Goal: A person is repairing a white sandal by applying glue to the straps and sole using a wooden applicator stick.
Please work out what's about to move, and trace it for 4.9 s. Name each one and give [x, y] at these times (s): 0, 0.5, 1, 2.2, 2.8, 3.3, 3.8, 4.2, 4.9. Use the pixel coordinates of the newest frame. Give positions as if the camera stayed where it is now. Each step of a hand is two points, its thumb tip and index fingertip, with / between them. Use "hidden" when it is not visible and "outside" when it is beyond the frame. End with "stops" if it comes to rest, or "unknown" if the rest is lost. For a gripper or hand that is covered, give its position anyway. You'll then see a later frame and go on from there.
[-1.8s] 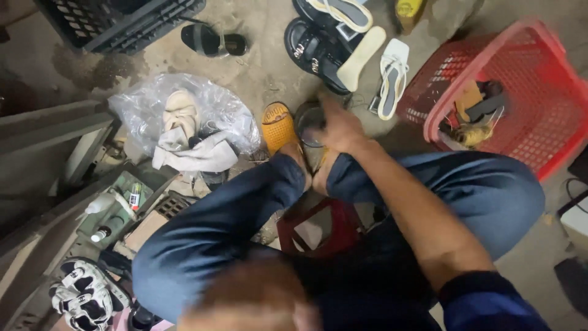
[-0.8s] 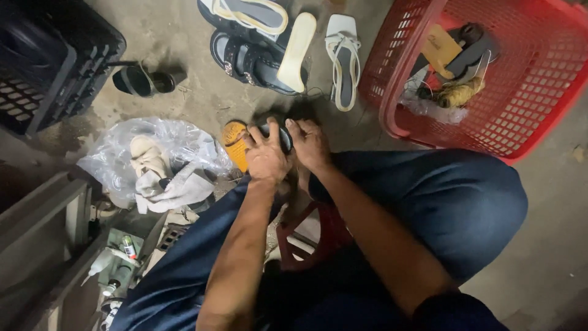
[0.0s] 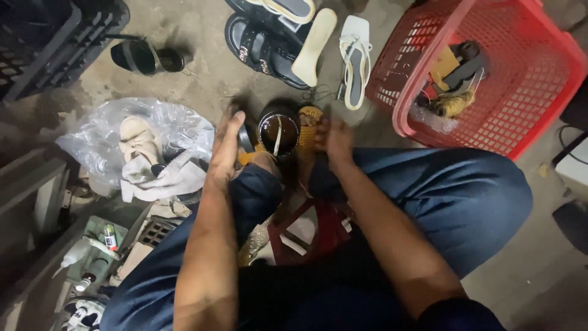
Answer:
round dark jar lid: [245, 137] [259, 106] [270, 112] stops
cream glue applicator stick: [277, 137] [277, 137] [284, 131] [276, 139] [290, 151] [285, 164] [284, 148] stops
left hand: [244, 105]/[231, 106] [271, 125]/[267, 128] [280, 142]/[271, 145] [259, 149]/[259, 150] [275, 169]/[278, 163] [271, 179]/[261, 181] [270, 163]/[267, 160] [276, 167]/[266, 165] [264, 161]/[261, 163]
right hand: [335, 112]/[326, 120] [339, 113]/[337, 116] [310, 115]/[300, 114] [319, 109]/[303, 115] [318, 109]/[301, 115] [322, 107]/[302, 114] [319, 108]/[302, 113] [314, 109]/[300, 114] [313, 111]/[301, 116]

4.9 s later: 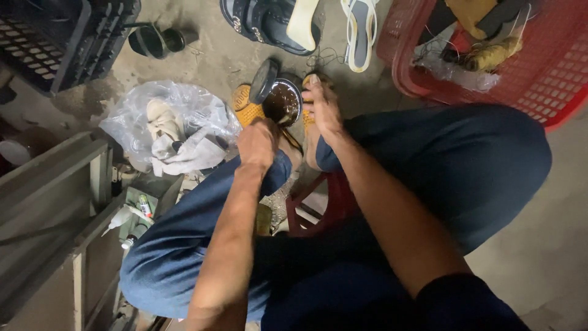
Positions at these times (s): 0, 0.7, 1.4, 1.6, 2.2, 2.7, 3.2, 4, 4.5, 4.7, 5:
left hand: [270, 133]/[268, 135] [265, 145]/[263, 149] [267, 136]/[270, 136] [287, 141]/[287, 136] [267, 137]/[266, 132] [270, 140]/[268, 144] [276, 132]/[267, 128] [258, 139]/[258, 142] [256, 133]/[255, 136] [267, 130]/[268, 129] [274, 147]/[268, 147]
right hand: [315, 77]/[307, 85] [316, 75]/[307, 82] [314, 75]/[307, 83] [314, 74]/[307, 82] [315, 75]/[307, 83] [316, 77]/[308, 84] [315, 76]/[309, 82] [316, 76]/[308, 82] [312, 93]/[306, 83] [311, 70]/[303, 80] [310, 66]/[301, 82]

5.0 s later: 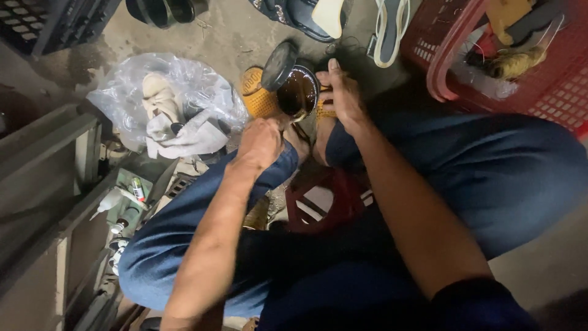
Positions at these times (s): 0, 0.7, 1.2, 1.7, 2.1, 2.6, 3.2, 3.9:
cream glue applicator stick: [293, 120] [289, 109] [288, 114] [278, 121] [270, 125] [271, 117] [276, 121] [280, 117]
left hand: [280, 139]/[273, 138] [274, 117]/[275, 114] [277, 114]/[272, 116] [274, 117]/[271, 121] [256, 143]/[251, 144] [256, 143]/[250, 145] [263, 143]/[267, 130] [263, 150]/[270, 131]

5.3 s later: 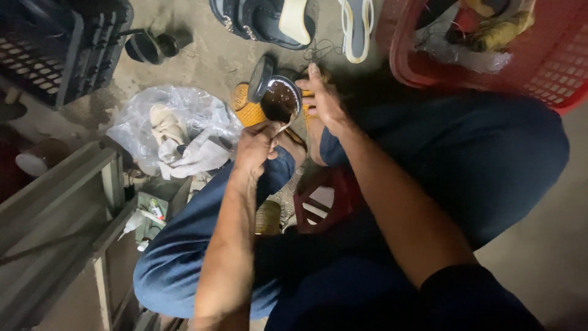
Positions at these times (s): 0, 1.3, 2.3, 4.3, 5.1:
small dark glue jar: [280, 99] [283, 99] [239, 88] [230, 86] [230, 86]
round dark jar lid: [261, 78] [261, 78] [232, 87] [229, 84] [229, 84]
cream glue applicator stick: [280, 130] [208, 148] [35, 190] hidden outside
left hand: [278, 127]/[282, 124] [182, 171]/[192, 158] [14, 230]/[24, 210] unknown
right hand: [312, 65]/[297, 81] [320, 71]/[307, 77] [206, 102]/[232, 75] outside [329, 39]/[350, 19]

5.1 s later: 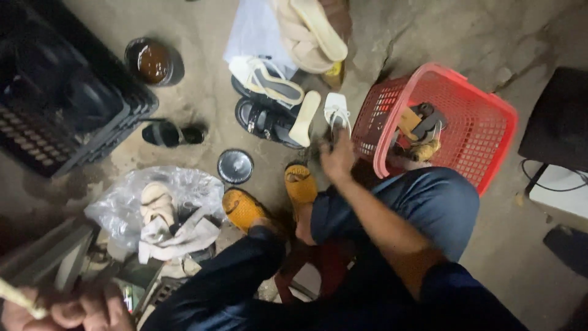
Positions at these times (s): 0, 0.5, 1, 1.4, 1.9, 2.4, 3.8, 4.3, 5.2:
cream glue applicator stick: [17, 294] outside outside outside outside [254, 201] [194, 241] [178, 305] outside
white cloth rag: [180, 238] [180, 238] [180, 238] [190, 234] [165, 258] [369, 234] [445, 218] stops
white strappy square-toe sandal: [337, 120] [337, 120] [337, 120] [337, 120] [337, 120] hidden [337, 123] [522, 151] outside
left hand: [61, 316]/[66, 297] outside outside outside outside [274, 247]/[286, 234] [196, 280]/[191, 255] outside/[184, 312] outside
right hand: [324, 139]/[337, 128] [224, 222]/[220, 215] [199, 224]/[199, 224] [211, 225]/[217, 216] [167, 276]/[157, 265] outside/[416, 322] [331, 147]/[343, 143] [559, 241]/[507, 185] outside

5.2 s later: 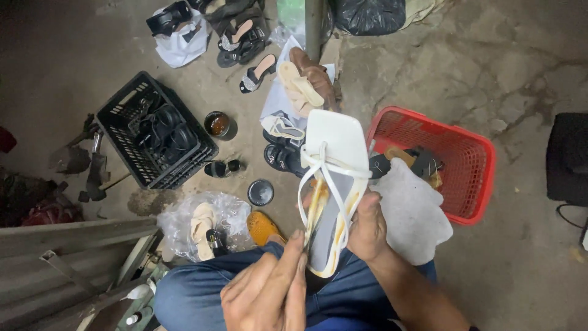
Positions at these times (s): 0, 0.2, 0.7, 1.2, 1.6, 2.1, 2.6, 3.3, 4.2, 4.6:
cream glue applicator stick: [312, 219] [311, 205] [324, 195] [318, 205] [323, 197] [328, 181] [337, 207] [347, 228] [340, 223] [334, 211]
white strappy square-toe sandal: [332, 191] [337, 191] [339, 187] [336, 186] [329, 189] [328, 186] [336, 166] [354, 139] [347, 150] [343, 148]
left hand: [300, 252]/[299, 232] [305, 238]/[301, 215] [318, 236]/[318, 208] [306, 238]/[309, 216] [312, 231]/[316, 208] [302, 217]/[313, 197] [313, 238]/[324, 215] [324, 249]/[330, 229] [314, 244]/[318, 228] [307, 236]/[310, 219]
right hand: [375, 197]/[318, 189] [376, 203]/[338, 174] [376, 190]/[311, 200] [369, 183]/[325, 174] [362, 179]/[324, 174] [358, 167]/[323, 171] [367, 149]/[315, 177] [381, 126]/[332, 133] [380, 131]/[324, 141] [380, 129]/[329, 151]

